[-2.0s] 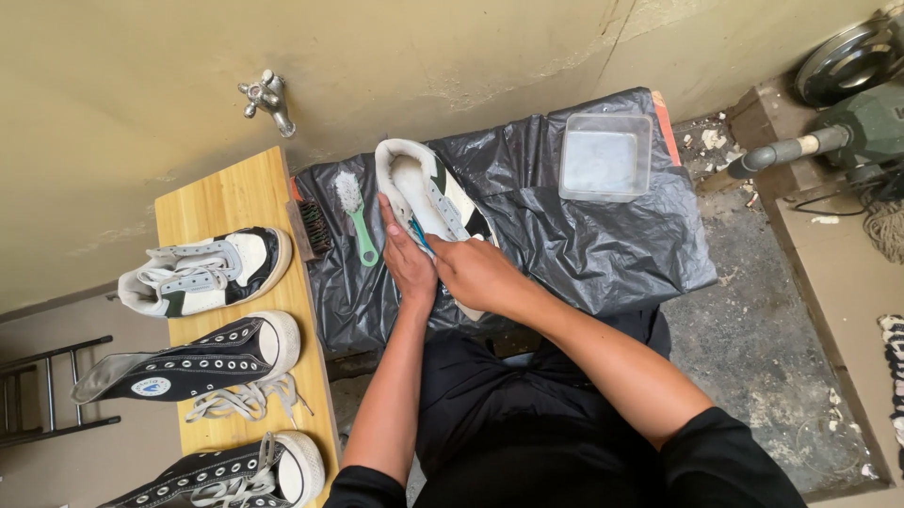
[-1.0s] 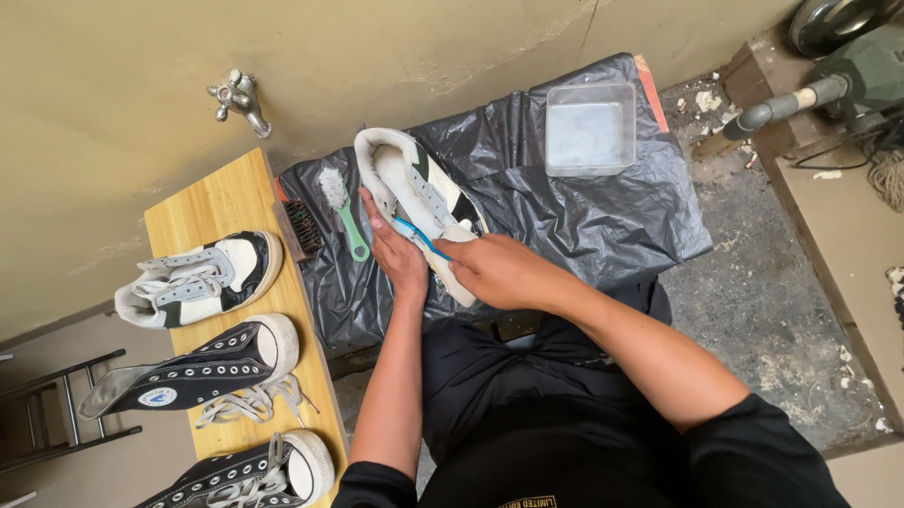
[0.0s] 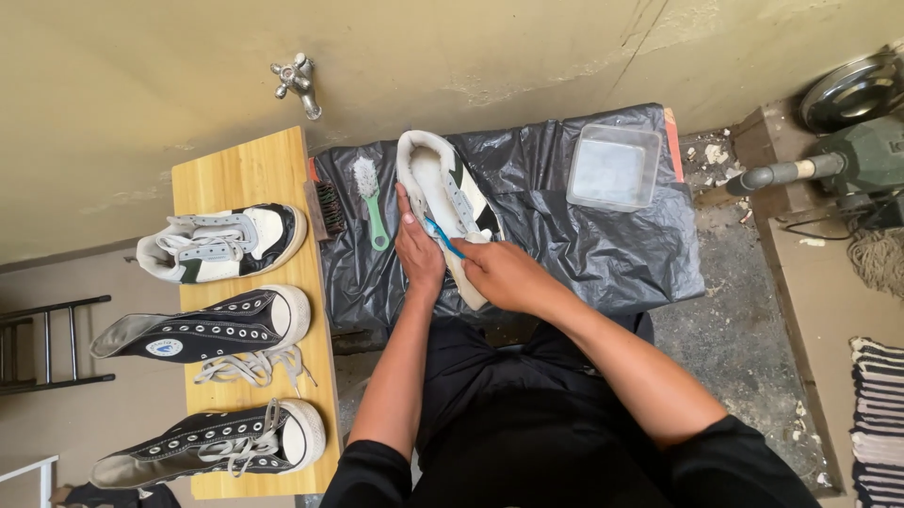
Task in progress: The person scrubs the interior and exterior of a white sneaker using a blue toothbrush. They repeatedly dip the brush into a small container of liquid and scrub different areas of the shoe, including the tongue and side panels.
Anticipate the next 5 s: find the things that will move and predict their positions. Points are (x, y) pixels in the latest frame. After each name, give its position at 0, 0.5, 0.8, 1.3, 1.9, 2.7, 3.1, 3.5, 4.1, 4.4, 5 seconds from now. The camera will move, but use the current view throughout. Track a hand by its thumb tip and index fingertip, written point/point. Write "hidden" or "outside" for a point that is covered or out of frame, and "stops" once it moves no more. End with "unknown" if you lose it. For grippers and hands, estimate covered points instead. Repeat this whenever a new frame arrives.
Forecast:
white sneaker with black and green panels: (448, 207) (448, 204) (447, 204) (449, 205) (447, 205) (447, 204) (446, 204) (449, 208) (462, 223) (466, 220) (461, 205)
blue toothbrush: (446, 241) (440, 233) (433, 222) (446, 232) (434, 220) (438, 227) (435, 223) (492, 245) (624, 172) (635, 168) (564, 212)
left hand: (403, 216)/(395, 186) (404, 214)/(395, 183) (405, 215)/(395, 185) (406, 215)/(396, 185) (406, 217)/(392, 189) (406, 216)/(393, 188) (409, 216)/(395, 188) (402, 215)/(394, 190) (452, 198)/(472, 178) (467, 180)/(480, 165) (446, 186)/(442, 182)
right hand: (466, 266)/(453, 246) (469, 270)/(456, 248) (457, 257)/(446, 231) (479, 268)/(463, 249) (461, 256)/(445, 231) (465, 262)/(452, 239) (456, 248)/(444, 228) (527, 279)/(508, 254) (645, 211)/(630, 190) (656, 214)/(645, 192) (605, 226)/(597, 213)

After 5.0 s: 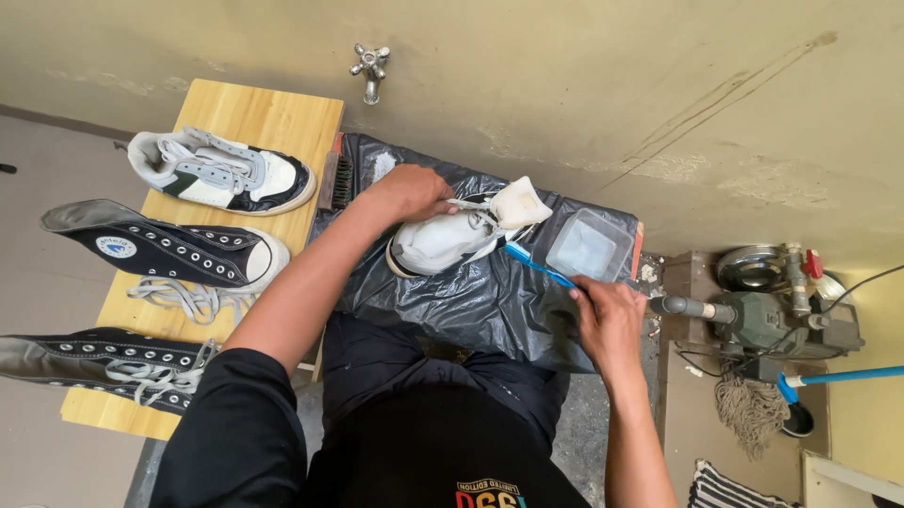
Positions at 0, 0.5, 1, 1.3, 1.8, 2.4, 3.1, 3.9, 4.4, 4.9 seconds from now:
blue toothbrush: (544, 271) (472, 239) (442, 227) (464, 223) (451, 223) (439, 228) (438, 228) (443, 226) (474, 214) (444, 227)
left hand: (454, 211)/(449, 206) (422, 222)/(428, 206) (423, 248)/(427, 211) (421, 229)/(422, 215) (422, 218)/(424, 219) (427, 217)/(433, 221) stops
right hand: (572, 294)/(569, 282) (504, 230)/(502, 223) (473, 219)/(473, 212) (505, 224)/(507, 215) (487, 218)/(486, 212) (464, 222)/(469, 222) (465, 224)/(468, 226) (470, 220)/(476, 223) (508, 210)/(519, 215) (468, 223)/(474, 223)

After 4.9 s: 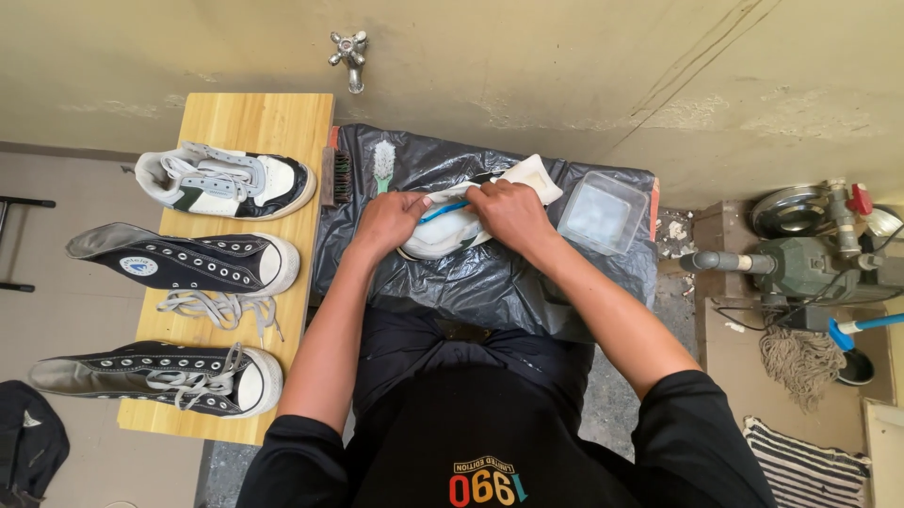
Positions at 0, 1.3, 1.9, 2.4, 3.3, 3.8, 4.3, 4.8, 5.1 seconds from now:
blue toothbrush: (446, 209) (453, 212) (481, 201) (451, 217) (458, 217) (491, 162) (449, 222) (464, 206) (442, 213)
left hand: (430, 200)/(434, 200) (430, 201)/(436, 202) (429, 201)/(435, 203) (428, 201)/(433, 202) (421, 204)/(431, 194) (437, 239)/(434, 201) (455, 272)/(396, 201) (438, 263)/(408, 213) (437, 263)/(407, 212)
right hand: (470, 201)/(477, 201) (485, 210)/(489, 204) (514, 200)/(524, 198) (485, 213)/(487, 207) (493, 209)/(503, 217) (530, 169)/(537, 179) (476, 214)/(487, 219) (501, 195)/(512, 205) (464, 200)/(477, 205)

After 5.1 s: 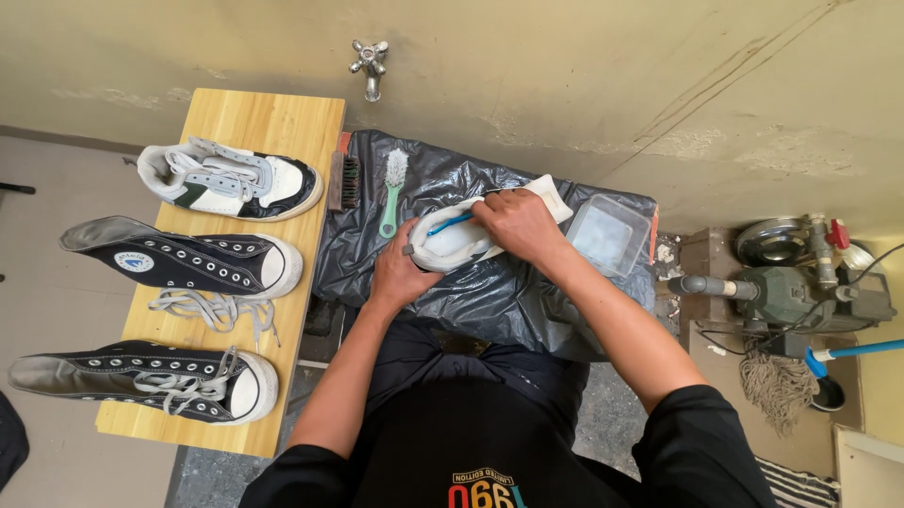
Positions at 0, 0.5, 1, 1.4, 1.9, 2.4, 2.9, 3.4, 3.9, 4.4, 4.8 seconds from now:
blue toothbrush: (452, 222) (480, 211) (486, 208) (455, 222) (498, 199) (458, 221) (476, 213) (495, 205) (449, 224) (491, 205) (459, 220)
right hand: (475, 210)/(487, 216) (512, 201)/(527, 209) (520, 198)/(534, 201) (476, 215)/(489, 217) (529, 195)/(543, 196) (482, 212)/(491, 214) (502, 210)/(513, 208) (523, 202)/(535, 201) (466, 213)/(477, 215) (522, 199)/(537, 200) (483, 209)/(492, 211)

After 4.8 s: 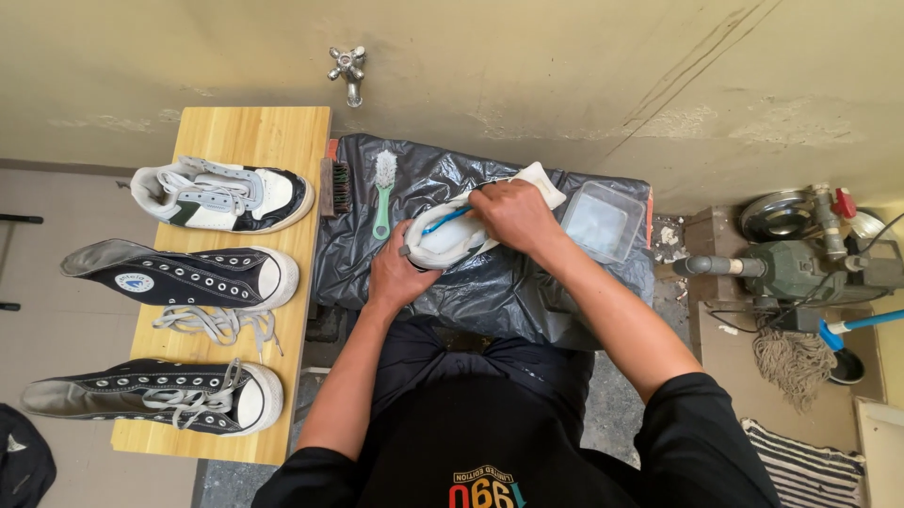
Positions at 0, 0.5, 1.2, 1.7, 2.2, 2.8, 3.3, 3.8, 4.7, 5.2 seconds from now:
blue toothbrush: (449, 217) (462, 212) (465, 209) (479, 201) (446, 220) (445, 227) (493, 192) (459, 212) (488, 196) (448, 223)
right hand: (472, 205)/(481, 206) (488, 203)/(503, 205) (490, 203)/(504, 200) (507, 193)/(520, 190) (465, 211)/(474, 207) (467, 216)/(477, 213) (524, 188)/(538, 186) (481, 200)/(496, 199) (520, 191)/(530, 186) (473, 215)/(482, 214)

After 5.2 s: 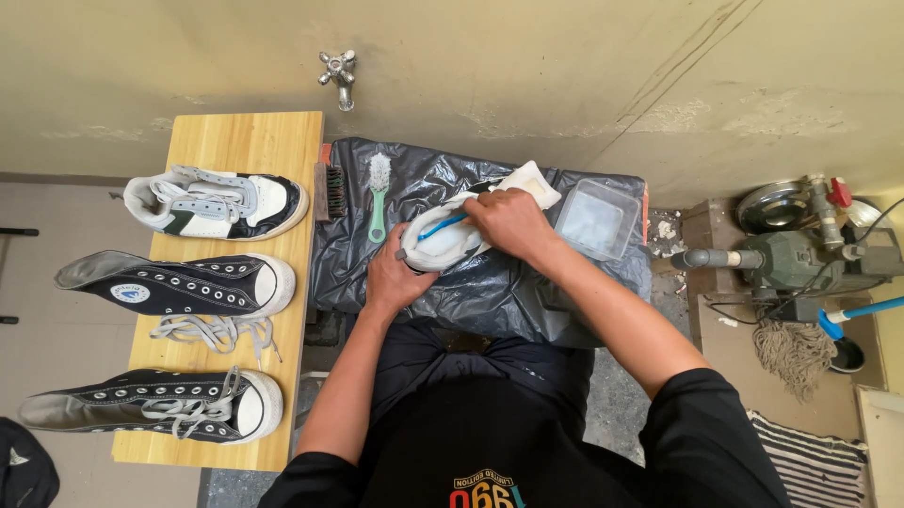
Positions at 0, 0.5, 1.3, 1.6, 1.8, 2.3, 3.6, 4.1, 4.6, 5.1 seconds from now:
white sneaker with black and green panels: (458, 227) (461, 227) (461, 227) (459, 229) (461, 227) (454, 230) (478, 224) stops
blue toothbrush: (444, 224) (462, 211) (455, 214) (449, 216) (485, 191) (439, 226) (532, 250) (481, 240) (508, 229) (477, 250)
left hand: (438, 270)/(407, 226) (440, 269)/(409, 226) (440, 269)/(409, 226) (438, 269)/(407, 226) (440, 269)/(407, 225) (438, 269)/(407, 226) (478, 256)/(457, 237) (463, 240)/(449, 243) (457, 246)/(445, 244) (454, 243)/(442, 244)
right hand: (468, 216)/(477, 214) (487, 204)/(502, 203) (479, 205)/(495, 203) (474, 203)/(486, 200) (517, 185)/(530, 179) (458, 215)/(466, 209) (547, 289)/(545, 261) (497, 293)/(488, 260) (532, 281)/(520, 246) (499, 304)/(488, 269)

